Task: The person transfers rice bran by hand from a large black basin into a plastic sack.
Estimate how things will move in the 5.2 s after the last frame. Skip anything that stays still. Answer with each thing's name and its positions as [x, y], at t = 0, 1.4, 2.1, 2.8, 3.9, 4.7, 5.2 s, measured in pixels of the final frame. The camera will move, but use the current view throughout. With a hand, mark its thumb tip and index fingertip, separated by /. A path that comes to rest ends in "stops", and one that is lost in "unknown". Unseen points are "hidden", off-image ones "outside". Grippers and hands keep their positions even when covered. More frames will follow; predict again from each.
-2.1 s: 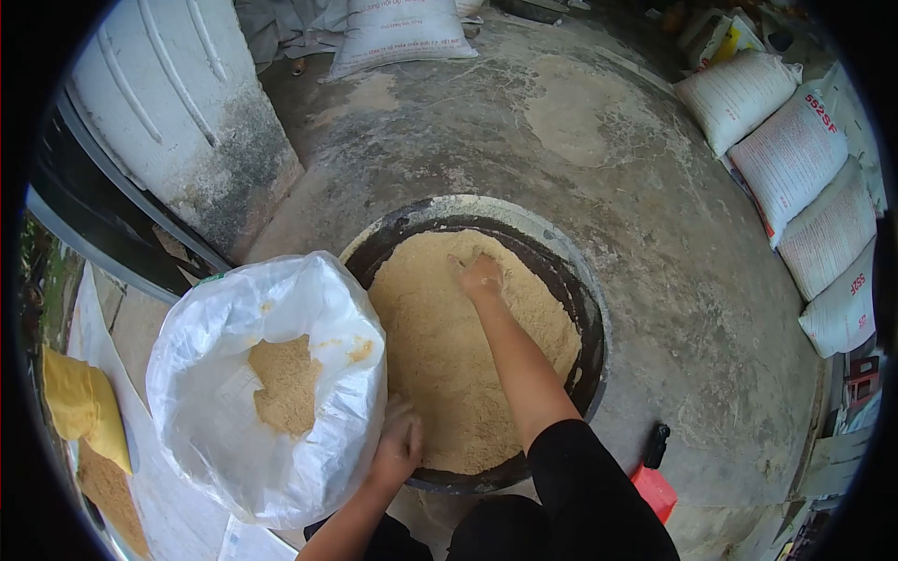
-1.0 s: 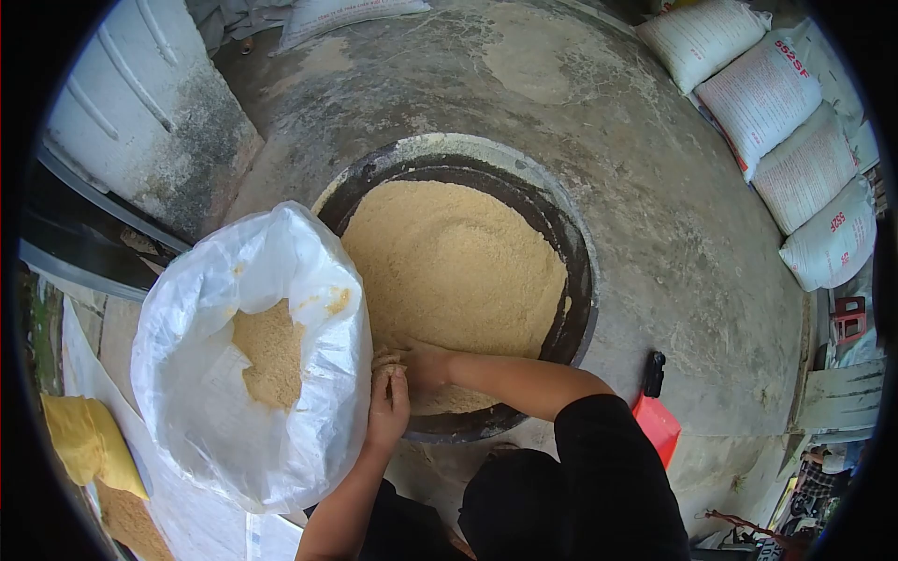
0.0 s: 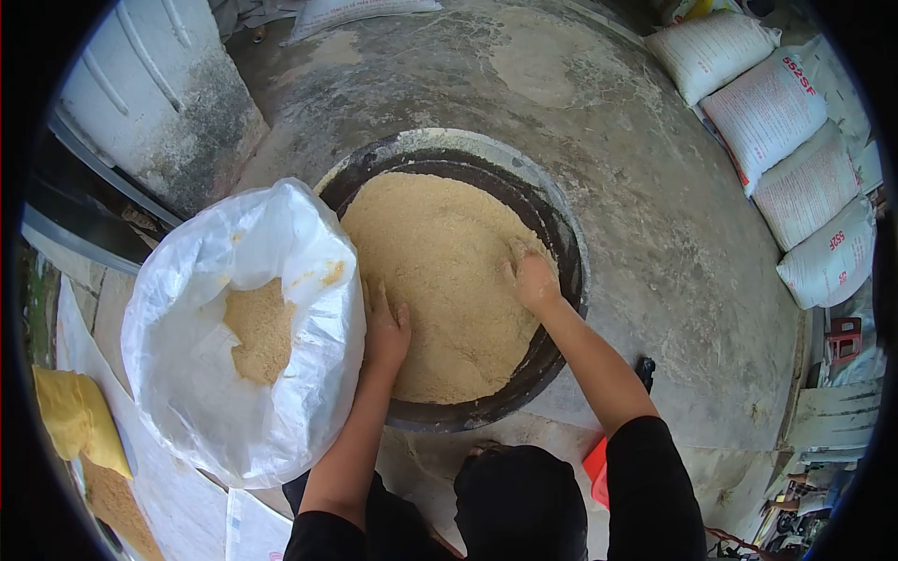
left hand: [400, 305]/[378, 281] [179, 299]/[199, 289] [411, 289]/[397, 277] [395, 251]/[412, 242] [333, 268]/[343, 256] [416, 282]/[424, 278] [335, 227]/[368, 219]
right hand: [503, 265]/[508, 247] [207, 253]/[207, 271] [503, 246]/[496, 254] [469, 231]/[450, 228] [394, 200]/[372, 211] [461, 265]/[463, 272] [435, 187]/[413, 185]

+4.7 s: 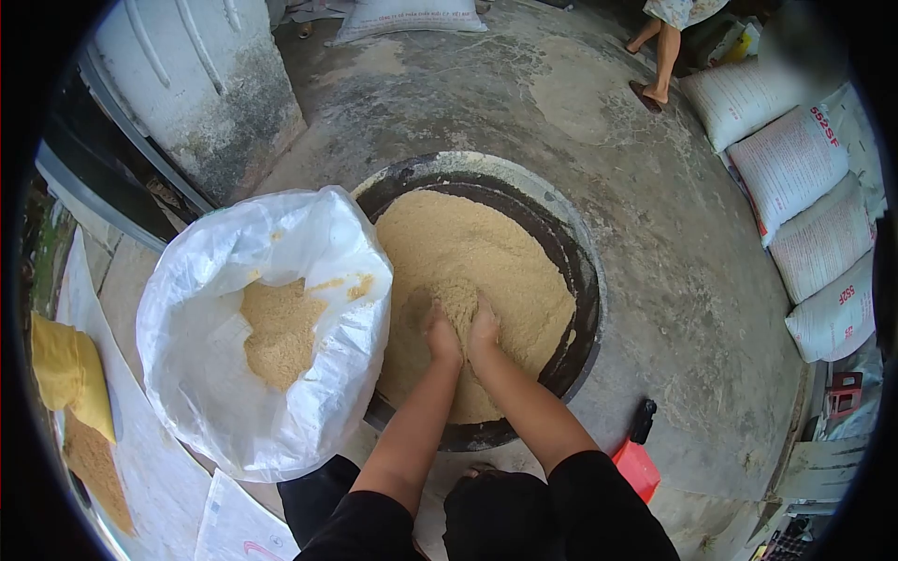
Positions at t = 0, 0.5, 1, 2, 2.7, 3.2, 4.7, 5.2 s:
left hand: [437, 301]/[444, 298] [375, 240]/[407, 237] [189, 313]/[216, 296] [449, 303]/[434, 293] [395, 246]/[422, 238] [206, 301]/[230, 288] [185, 297]/[221, 286] [221, 362]/[226, 353]
right hand: [483, 290]/[483, 297] [477, 216]/[453, 210] [220, 268]/[226, 290] [481, 285]/[480, 292] [487, 224]/[455, 222] [248, 264]/[244, 274] [245, 266]/[259, 277] [299, 283]/[311, 255]

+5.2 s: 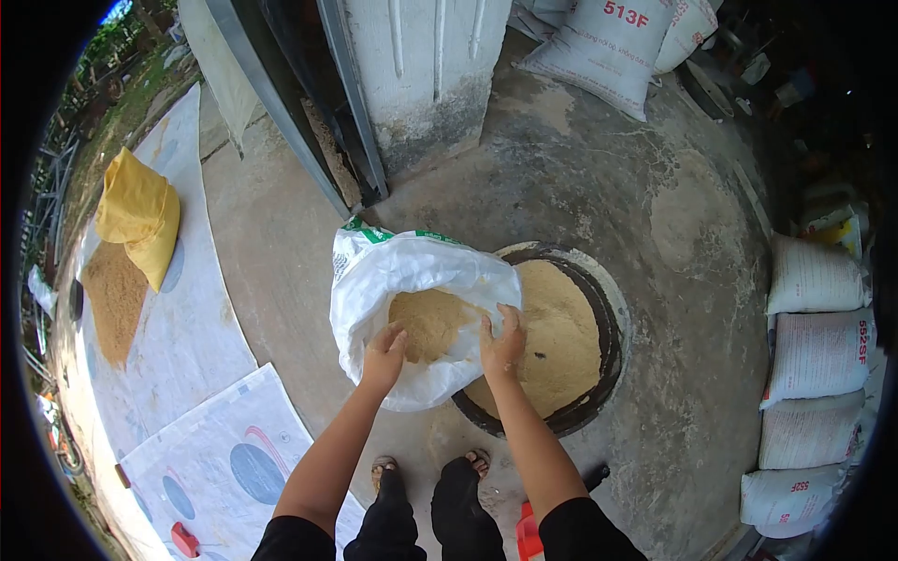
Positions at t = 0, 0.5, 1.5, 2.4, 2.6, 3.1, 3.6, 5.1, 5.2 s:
white plastic-lined sack: [421, 317] [417, 314] [318, 270] [355, 265] [369, 268] [356, 258] [367, 262] [373, 252] [368, 252]
left hand: [404, 334]/[399, 324] [370, 323]/[342, 307] [209, 230]/[215, 229] [261, 237]/[260, 239] [266, 231]/[263, 236] [249, 256]/[218, 214] [279, 329]/[283, 326] [302, 297]/[325, 276] [298, 291]/[320, 269]
right hand: [481, 317]/[494, 304] [502, 327]/[510, 337] [410, 301]/[428, 325] [446, 279]/[464, 304] [469, 290]/[486, 302] [495, 316]/[529, 304] [355, 257]/[331, 192] [396, 312]/[384, 299] [391, 307]/[380, 293]

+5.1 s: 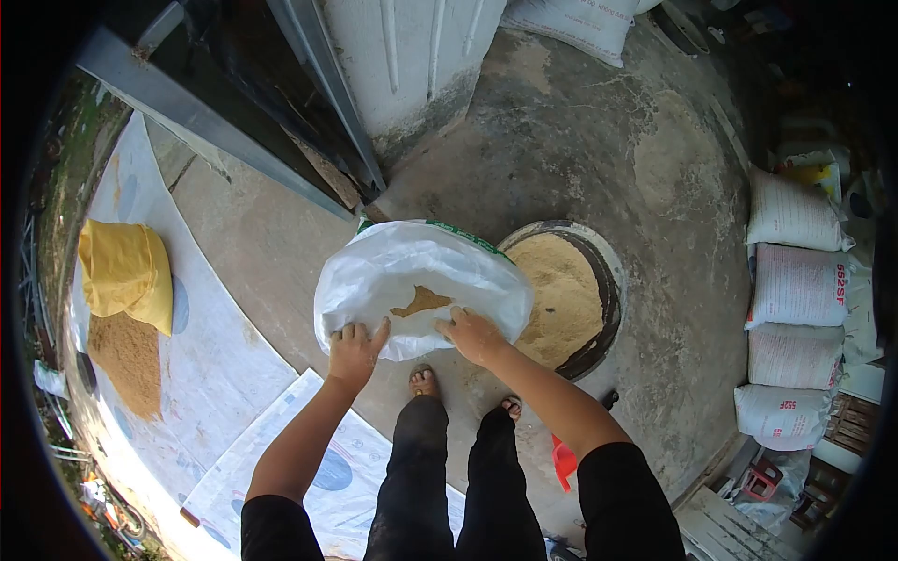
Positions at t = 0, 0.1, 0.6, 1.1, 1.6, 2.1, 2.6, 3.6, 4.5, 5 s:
white plastic-lined sack: [421, 289] [417, 290] [427, 304] [430, 299] [429, 301] [421, 296] [418, 317] [426, 300] [419, 314] [410, 324]
left hand: [373, 346]/[387, 323] [367, 341]/[380, 318] [443, 311]/[472, 288] [425, 246]/[448, 231] [419, 253]/[417, 252] [398, 263]/[433, 212] [349, 274]/[364, 260] [391, 307]/[345, 310] [370, 329]/[385, 322] [359, 353]/[367, 361]
right hand: [454, 335]/[439, 324] [450, 333]/[436, 321] [462, 355]/[450, 340] [483, 383]/[468, 368] [493, 397]/[494, 373] [471, 303]/[481, 271] [498, 317]/[489, 308] [444, 360]/[440, 324] [414, 350]/[407, 303] [438, 272]/[409, 253]

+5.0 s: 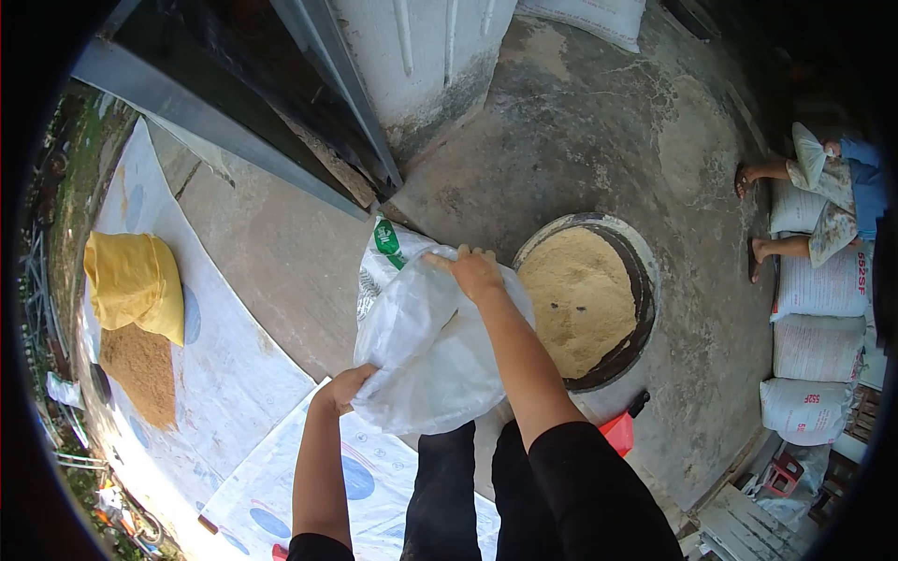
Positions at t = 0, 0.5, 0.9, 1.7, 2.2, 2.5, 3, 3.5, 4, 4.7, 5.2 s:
white plastic-lined sack: [435, 331] [441, 323] [431, 306] stops
left hand: [380, 367]/[390, 374] [400, 361]/[365, 346] [431, 362]/[391, 323] [586, 389]/[594, 373] [539, 311]/[535, 291] [554, 289]/[551, 268] [555, 290]/[550, 275] [575, 303]/[570, 294] [565, 292]/[569, 290] [542, 328]/[559, 312] [541, 342]/[539, 327]
right hand: [465, 273]/[433, 253] [454, 239]/[428, 234] [570, 319]/[570, 290] [605, 328]/[609, 319] [618, 318]/[624, 310] [602, 290]/[607, 277] [609, 289]/[615, 278] [594, 299]/[593, 295] [590, 294]/[578, 289] [595, 311]/[570, 301] [569, 322]/[553, 309]

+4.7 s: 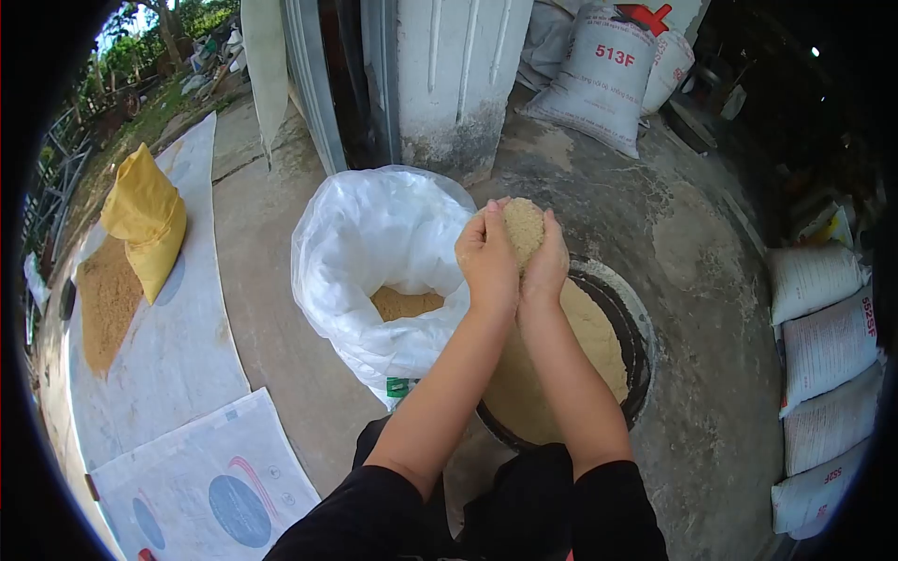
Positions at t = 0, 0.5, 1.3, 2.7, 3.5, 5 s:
left hand: [491, 206]/[512, 206] [489, 229]/[491, 225] [545, 361]/[540, 359] [391, 215]/[384, 217] [526, 328]/[519, 314] [543, 337]/[541, 316]
right hand: [554, 214]/[526, 206] [525, 224]/[510, 225] [573, 366]/[566, 368] [406, 217]/[399, 228] [622, 367]/[625, 365] [608, 352]/[618, 351]

